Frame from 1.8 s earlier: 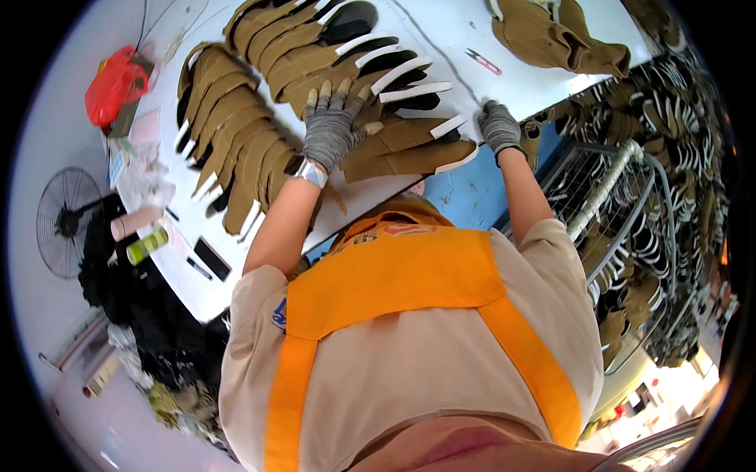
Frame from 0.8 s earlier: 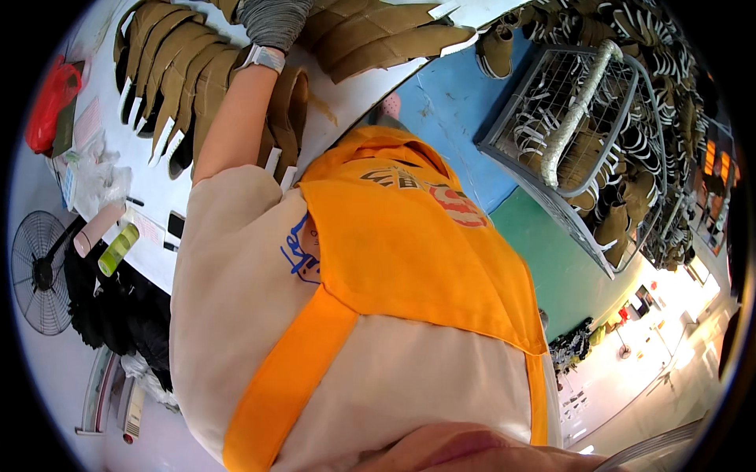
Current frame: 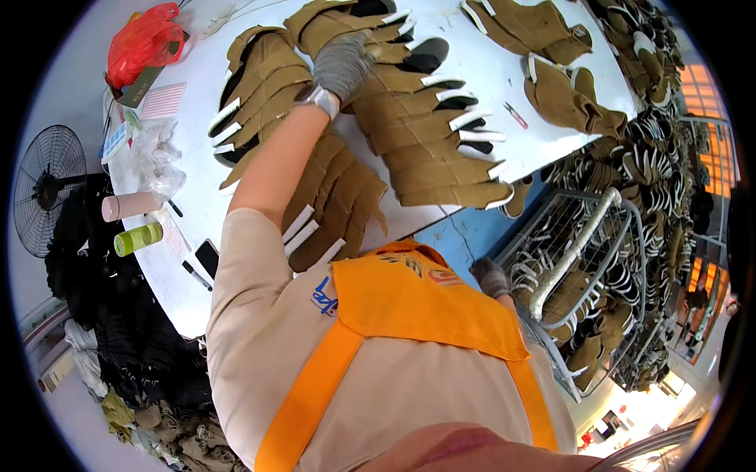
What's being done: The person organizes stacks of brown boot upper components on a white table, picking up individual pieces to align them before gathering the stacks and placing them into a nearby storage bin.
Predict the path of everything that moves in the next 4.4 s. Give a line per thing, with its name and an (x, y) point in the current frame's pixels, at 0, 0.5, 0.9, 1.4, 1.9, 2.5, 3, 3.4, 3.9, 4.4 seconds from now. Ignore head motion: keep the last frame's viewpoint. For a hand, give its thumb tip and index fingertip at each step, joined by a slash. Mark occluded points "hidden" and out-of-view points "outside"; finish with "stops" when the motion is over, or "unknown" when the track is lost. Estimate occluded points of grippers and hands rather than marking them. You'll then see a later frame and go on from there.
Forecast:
row of nested brown boot uppers: (404, 116) (410, 112) (391, 119) (387, 107) stops
long looped threading wire: (463, 238) hidden hidden hidden hidden hidden (425, 223) hidden hidden hidden
white tying string: hidden hidden hidden (471, 218) (470, 238) (534, 228) (360, 151) (357, 120) (326, 121) (323, 119)
left hand: (383, 55)/(362, 33) (360, 28)/(331, 9) (343, 28)/(325, 17) (481, 256)/(471, 251) (458, 238)/(449, 235) (524, 156)/(521, 158) (306, 44)/(302, 46) (262, 10)/(259, 9) (297, 6)/(296, 4) outside
right hand: (471, 268)/(476, 263) (444, 206)/(447, 192) (436, 201)/(441, 189) (464, 232)/(466, 230) (440, 229)/(438, 227) (462, 287)/(462, 285) (471, 255)/(471, 250) (430, 228)/(438, 221) unknown

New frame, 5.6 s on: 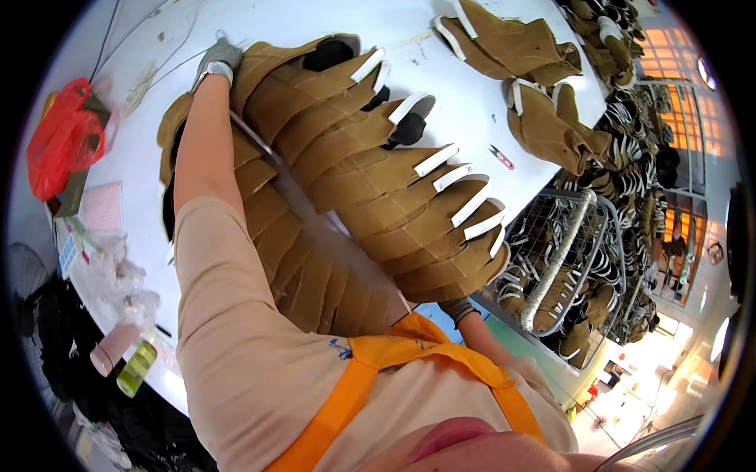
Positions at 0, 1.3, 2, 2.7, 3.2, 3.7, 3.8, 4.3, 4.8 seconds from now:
row of nested brown boot uppers: (360, 175) (355, 165) (356, 153) (378, 171) stops
long looped threading wire: hidden hidden (432, 272) (430, 279) (429, 283) (412, 296) (429, 319) (410, 319) (413, 334)
white tying string: (257, 142) hidden hidden (570, 295) (429, 306) (379, 358) hidden hidden hidden
left hand: (238, 42)/(229, 45) (446, 289)/(461, 242) (438, 272)/(446, 227) (491, 320)/(504, 303) (432, 337)/(428, 325) (316, 338)/(295, 324) (244, 273)/(214, 254) (181, 77)/(178, 70) (224, 84)/(222, 77)
right hand: (429, 289)/(429, 271) (421, 273)/(419, 264) (479, 312)/(475, 316) (496, 353)/(495, 351) (492, 341)/(490, 343) (473, 339)/(474, 345) (472, 345)/(469, 347) (438, 344)/(437, 351) (425, 348)/(424, 351)

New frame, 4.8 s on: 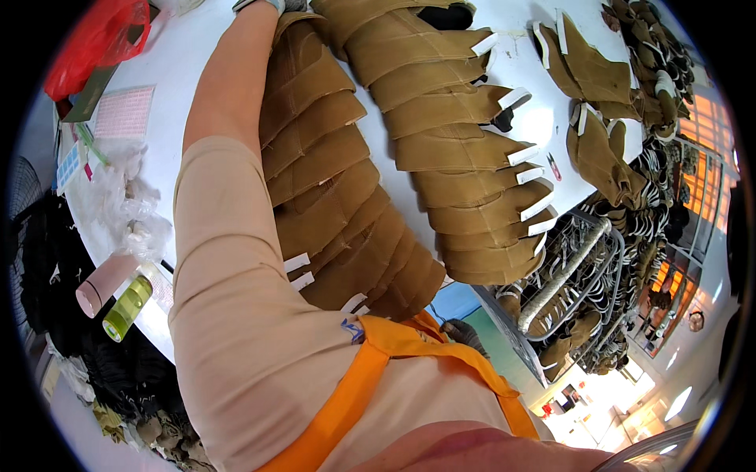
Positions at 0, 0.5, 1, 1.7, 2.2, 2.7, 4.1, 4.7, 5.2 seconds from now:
row of nested brown boot uppers: (331, 177) (328, 178) (321, 176) (318, 178) (330, 189) (329, 194) (314, 179) (319, 170) (313, 171)
long looped threading wire: (435, 309) hidden hidden hidden (253, 12) hidden hidden hidden hidden
left hand: (301, 9)/(298, 2) outside outside (258, 4)/(254, 3) (282, 21)/(277, 19) (262, 21)/(256, 23) (236, 35)/(241, 35) (260, 17)/(268, 19) (243, 31)/(239, 32)
right hand: (445, 325)/(441, 328) (425, 293)/(422, 286) (416, 308)/(413, 302) (416, 309)/(409, 309) (406, 309)/(402, 308) (454, 177)/(434, 162) (299, 2)/(301, 5) (310, 1)/(314, 4) (301, 3)/(304, 5)

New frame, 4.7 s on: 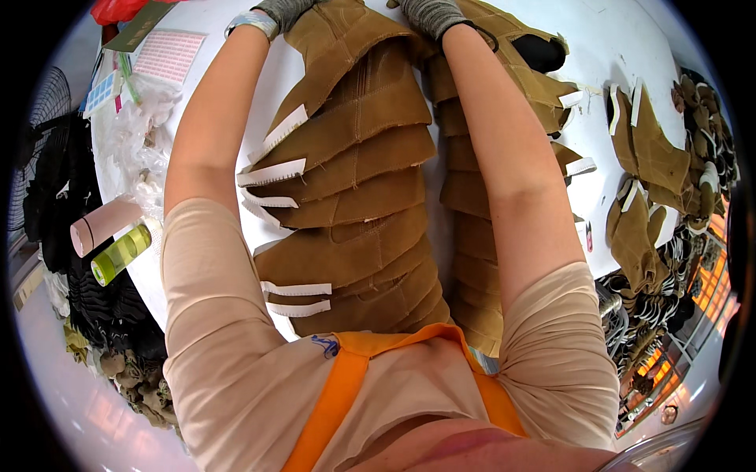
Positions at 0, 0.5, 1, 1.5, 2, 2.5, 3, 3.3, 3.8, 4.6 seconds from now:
row of nested brown boot uppers: (357, 179) (351, 177) (355, 172) (357, 169) (359, 203) (352, 211) (336, 208) (338, 194) (346, 198) (401, 224)
long looped threading wire: hidden hidden hidden hidden hidden hidden (413, 370) (407, 356) outside (588, 48)
left hand: outside/(343, 0) (313, 6)/(308, 5) (329, 4)/(334, 6) outside outside outside outside outside outside outside/(353, 2)
right hand: outside outside outside outside outside (401, 350)/(405, 340) (426, 408)/(426, 412) (423, 390)/(420, 396) outside (569, 189)/(568, 187)

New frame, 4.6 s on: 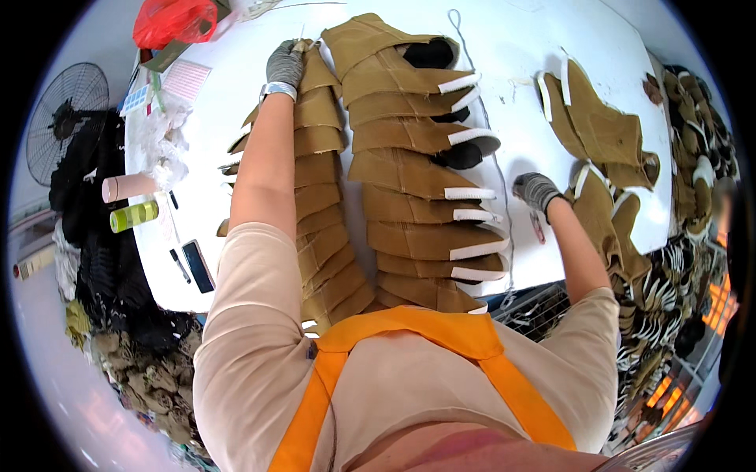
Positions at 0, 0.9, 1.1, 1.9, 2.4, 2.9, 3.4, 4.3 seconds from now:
row of nested brown boot uppers: (408, 165) (407, 158) (404, 156) (386, 136) stops
row of nested brown boot uppers: (310, 189) (313, 178) (308, 172) stops
white tying string: (314, 42) (331, 65) (312, 47) (344, 30) (327, 41) stops
left hand: (308, 43)/(308, 44) (324, 50)/(322, 51) (291, 40)/(295, 41) (336, 42)/(333, 40) (315, 41)/(323, 45) (319, 36)/(325, 39) (323, 44)/(326, 38) (317, 35)/(321, 38)
right hand: (515, 187)/(517, 187) (370, 67)/(381, 49) (345, 58)/(350, 40) (341, 25)/(341, 26) (327, 30)/(329, 29) (325, 31)/(329, 34) (322, 24)/(326, 24) (330, 21)/(325, 26)

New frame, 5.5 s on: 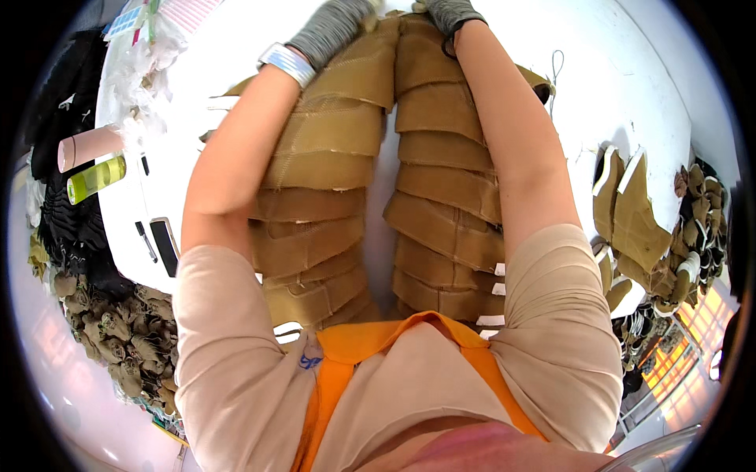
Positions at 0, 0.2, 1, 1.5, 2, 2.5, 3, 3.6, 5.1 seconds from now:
row of nested brown boot uppers: (446, 175) (435, 172) (434, 170) (435, 163) (440, 173) (441, 175) (439, 169) (450, 173) (447, 282)
row of nested brown boot uppers: (319, 175) (313, 178) (323, 176) (329, 173) (333, 171) (329, 173) (323, 172) (321, 175) (304, 256)
white tying string: (396, 12) (362, 7) (395, 6) (381, 2) (393, 5) (393, 10) (395, 11) (391, 9) hidden
left hand: (366, 5)/(369, 20) outside (386, 5)/(381, 4) outside/(379, 4) (388, 8)/outside (393, 7)/outside (393, 14)/(379, 9) (395, 18)/(371, 19) (309, 324)/(358, 313)
right hand: outside outside outside (384, 4)/outside (399, 3)/outside (397, 15)/(394, 15) (395, 9)/(389, 8) (401, 8)/outside (380, 9)/outside

